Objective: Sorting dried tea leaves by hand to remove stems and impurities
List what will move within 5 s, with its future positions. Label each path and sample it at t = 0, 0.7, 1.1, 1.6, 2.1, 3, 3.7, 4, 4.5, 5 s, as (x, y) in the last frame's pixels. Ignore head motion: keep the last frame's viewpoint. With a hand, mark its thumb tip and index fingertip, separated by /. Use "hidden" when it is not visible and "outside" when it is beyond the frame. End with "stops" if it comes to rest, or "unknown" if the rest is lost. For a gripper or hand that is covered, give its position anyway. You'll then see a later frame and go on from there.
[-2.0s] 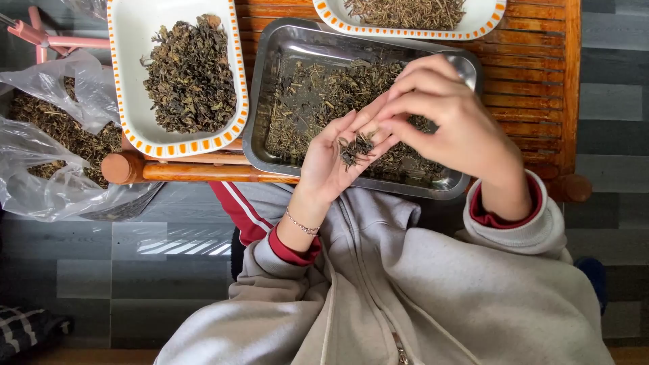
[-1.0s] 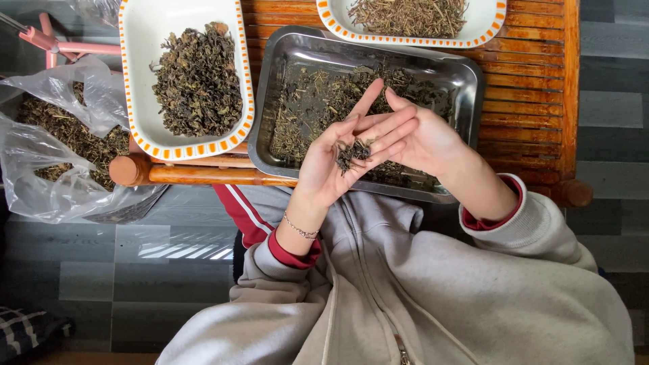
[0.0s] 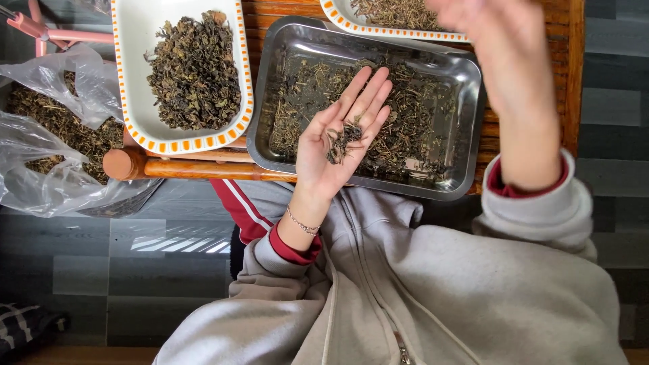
small handful of dried tea leaves: (343, 140) (352, 146) (359, 155) (354, 151) (364, 159) (367, 158) (369, 158) stops
thin dried tea stem: hidden (372, 139) (389, 120) (387, 120) (392, 117) (393, 122) (393, 125) (395, 128) stops
left hand: (339, 104)/(368, 70) (359, 116)/(385, 84) (369, 114)/(396, 98) (363, 121)/(383, 99) (381, 122)/(395, 107) (384, 127)/(396, 122) (389, 129)/(401, 124) (392, 128)/(405, 125) (396, 130)/(407, 131) (397, 132)/(408, 133)
right hand: (460, 4)/(448, 5) (384, 136)/(387, 131) (400, 121)/(404, 116) (405, 122)/(409, 121) (401, 115)/(405, 115) (401, 120)/(403, 124) (404, 120)/(403, 123) (406, 123)/(405, 125) (407, 125)/(408, 130) (407, 125)/(408, 130)

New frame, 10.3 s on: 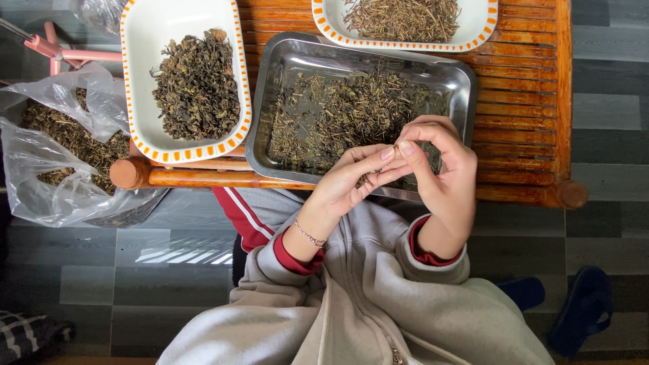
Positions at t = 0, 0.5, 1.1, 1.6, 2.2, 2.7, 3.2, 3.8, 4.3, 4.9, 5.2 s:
left hand: (396, 150)/(410, 150) (397, 159)/(410, 157) (393, 151)/(407, 149) (388, 146)/(408, 142) stops
right hand: (406, 139)/(402, 144) (418, 132)/(411, 136) (411, 134)/(409, 133) (410, 132)/(410, 133) (408, 135)/(408, 138) stops

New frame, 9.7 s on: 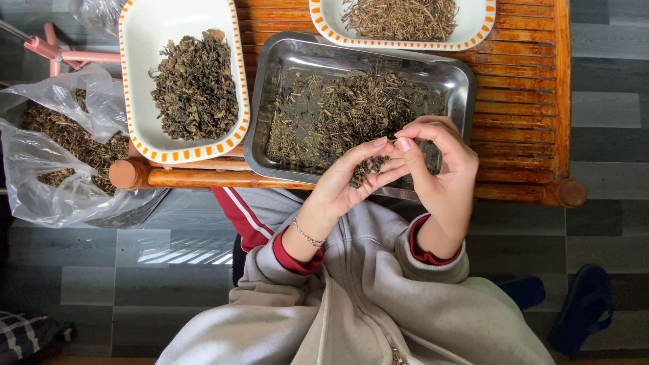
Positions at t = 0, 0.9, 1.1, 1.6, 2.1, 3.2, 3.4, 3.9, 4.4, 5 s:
left hand: (382, 144)/(395, 150) (378, 143)/(389, 148) (377, 142)/(389, 147) (376, 139)/(387, 148) (375, 138)/(384, 147) (375, 139)/(383, 148) (374, 139)/(382, 147) (374, 139)/(382, 148) (374, 139)/(383, 148) (375, 135)/(390, 142)

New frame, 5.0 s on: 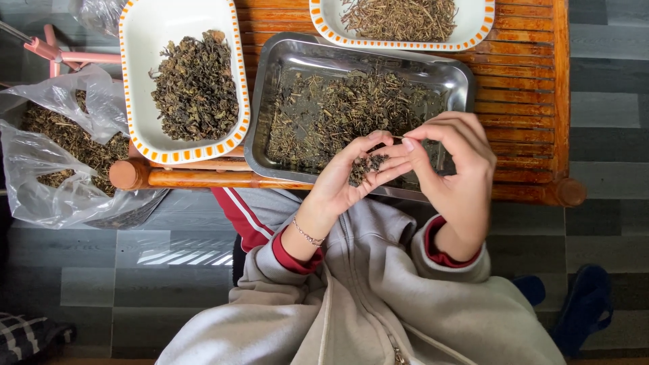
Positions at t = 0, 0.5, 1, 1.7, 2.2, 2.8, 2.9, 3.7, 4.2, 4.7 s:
small handful of dried tea leaves: (365, 167) (357, 157) (352, 155) (342, 151) stops
thin dried tea stem: (400, 137) outside hidden hidden hidden hidden hidden hidden hidden hidden
left hand: (375, 135)/(390, 143) (362, 128)/(395, 108) (357, 123)/(388, 101) (334, 116)/(364, 87) (337, 118)/(367, 89) (337, 117)/(367, 88) (338, 116)/(368, 88) (331, 113)/(362, 83) (341, 115)/(362, 84) (331, 112)/(358, 81)
right hand: (412, 136)/(414, 137) outside/(497, 17) unknown

